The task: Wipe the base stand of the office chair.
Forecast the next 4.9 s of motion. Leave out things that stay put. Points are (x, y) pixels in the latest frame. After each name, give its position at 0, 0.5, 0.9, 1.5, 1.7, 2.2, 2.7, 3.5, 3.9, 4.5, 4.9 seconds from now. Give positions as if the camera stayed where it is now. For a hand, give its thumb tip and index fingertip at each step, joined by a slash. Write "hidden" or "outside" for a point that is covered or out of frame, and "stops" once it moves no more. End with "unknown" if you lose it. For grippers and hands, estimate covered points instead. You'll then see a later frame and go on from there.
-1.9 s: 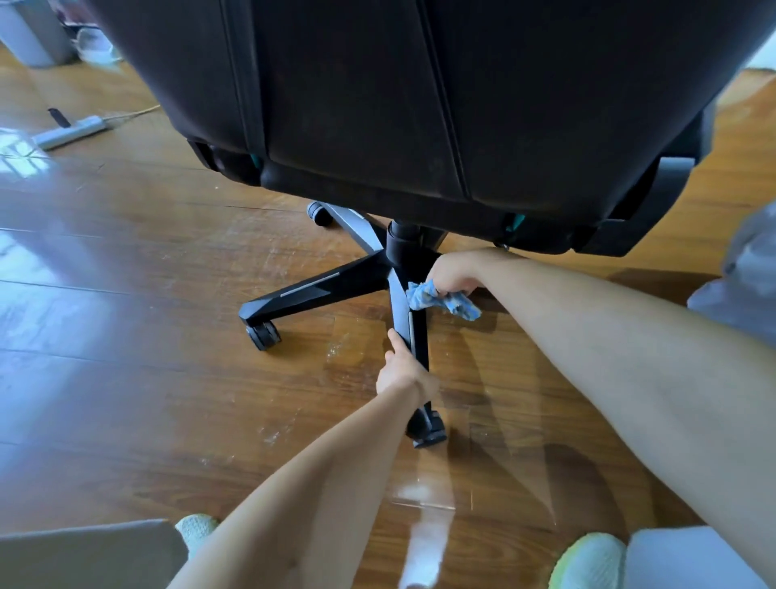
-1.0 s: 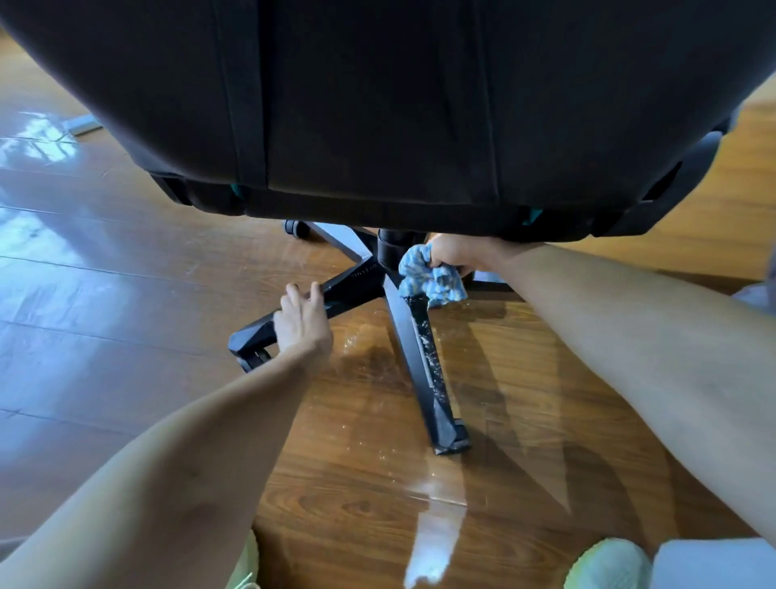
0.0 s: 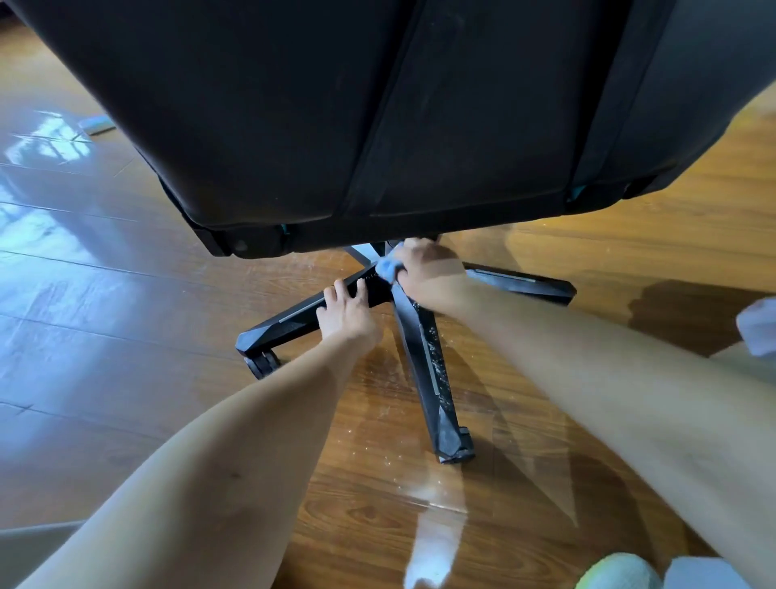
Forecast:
blue patterned cloth: (389, 267) (409, 316) (405, 310) (402, 317) (400, 306) (403, 314) (401, 301) (423, 334) (414, 312) (419, 320) (427, 364)
black office chair: (406, 164) (405, 174) (401, 176) (399, 181) (400, 183) (403, 181) (407, 177) stops
left hand: (361, 324)/(354, 274) (379, 342)/(361, 285) (376, 347)/(363, 289) (380, 347)/(363, 291) (380, 345)/(362, 291) (371, 324)/(374, 272) (382, 356)/(378, 312) (396, 355)/(396, 308) (390, 344)/(404, 306) (391, 351)/(401, 309) (396, 353)/(406, 316)
right hand: (410, 265)/(406, 264) (434, 338)/(412, 313) (417, 336)/(406, 304) (430, 347)/(405, 317) (423, 327)/(396, 299) (422, 347)/(407, 320) (435, 323)/(406, 294) (444, 374)/(421, 340) (432, 348)/(413, 311) (433, 358)/(416, 321) (441, 400)/(424, 362)

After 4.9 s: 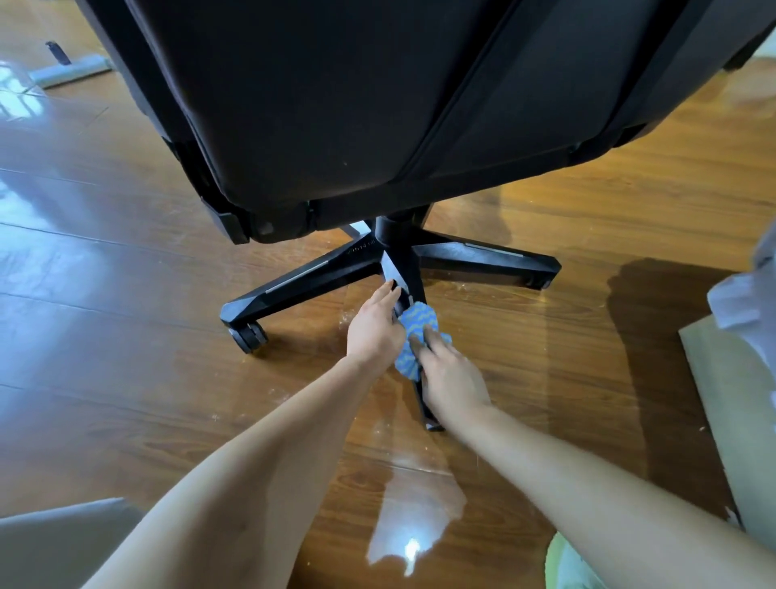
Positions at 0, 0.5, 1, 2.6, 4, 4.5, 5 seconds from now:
blue patterned cloth: (417, 335) (420, 369) (424, 380) (388, 271) hidden hidden (410, 367)
left hand: (386, 324)/(396, 289) (388, 338)/(399, 286) (386, 338)/(399, 288) (369, 345)/(359, 308) (362, 355)/(364, 330) (366, 351)/(375, 335) (368, 345)/(377, 332)
right hand: (431, 370)/(414, 334) (451, 420)/(431, 378) (460, 428)/(430, 389) (388, 303)/(384, 280) unknown

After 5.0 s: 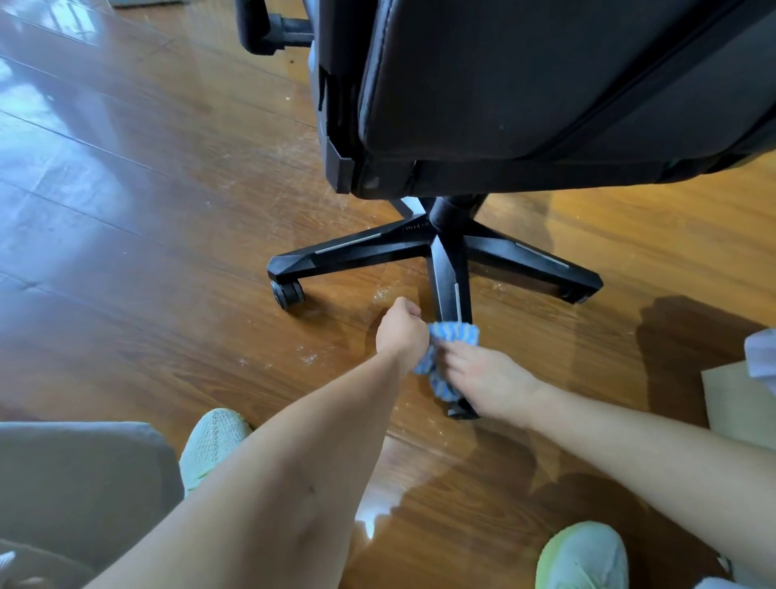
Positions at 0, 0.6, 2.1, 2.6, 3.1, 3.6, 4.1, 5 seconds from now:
blue patterned cloth: (446, 351) (467, 357) (455, 261) (477, 260) (451, 263) (456, 264) (454, 247) (448, 315)
left hand: (406, 323)/(416, 312) (421, 326)/(426, 305) (430, 307)/(423, 301) (466, 292)/(435, 276) (435, 286)/(423, 263) (438, 291)/(410, 263) (427, 292)/(414, 272) (426, 291)/(410, 272)
right hand: (457, 381)/(437, 367) (499, 395)/(469, 374) (472, 281)/(461, 257) (490, 284)/(478, 276) (458, 279)/(451, 281) (468, 270)/(463, 262) (456, 252)/(462, 242) (454, 328)/(448, 312)

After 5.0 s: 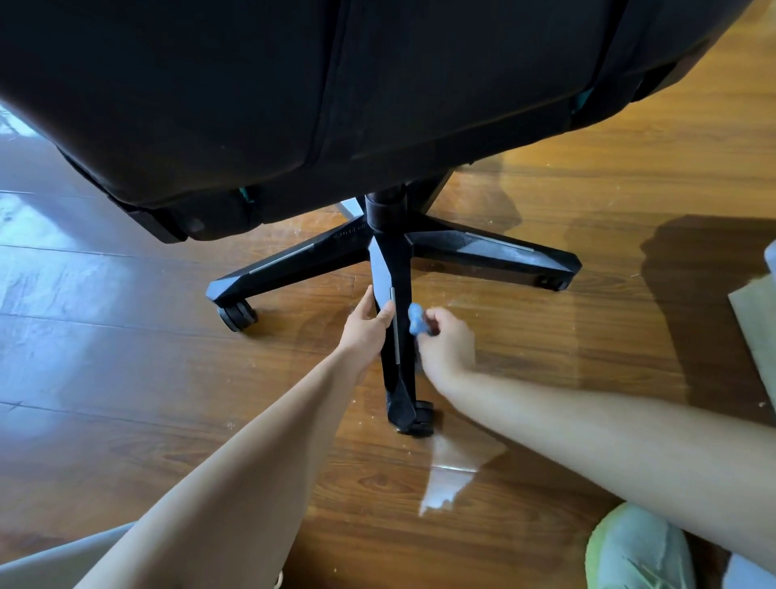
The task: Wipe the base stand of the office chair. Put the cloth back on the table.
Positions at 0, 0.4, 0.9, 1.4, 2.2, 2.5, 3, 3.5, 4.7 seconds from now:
blue patterned cloth: (418, 322) (418, 370) (373, 327) (409, 308) (357, 313) (354, 315) (289, 311) outside hidden
black office chair: (378, 128) (380, 121) (393, 86) (403, 27) (403, 27) (403, 27) (403, 27) (403, 27) hidden
left hand: (389, 303)/(372, 285) (388, 296)/(374, 281) (377, 262)/(365, 261) (382, 288)/(406, 282) (344, 323)/(342, 297) (361, 300)/(351, 294) (279, 300)/(291, 305) outside/(13, 328) unknown
right hand: (428, 333)/(418, 318) (429, 381)/(418, 368) (379, 321)/(368, 316) (421, 277)/(410, 274) (375, 267)/(369, 269) (367, 274)/(372, 275) (279, 269)/(277, 272) outside unknown

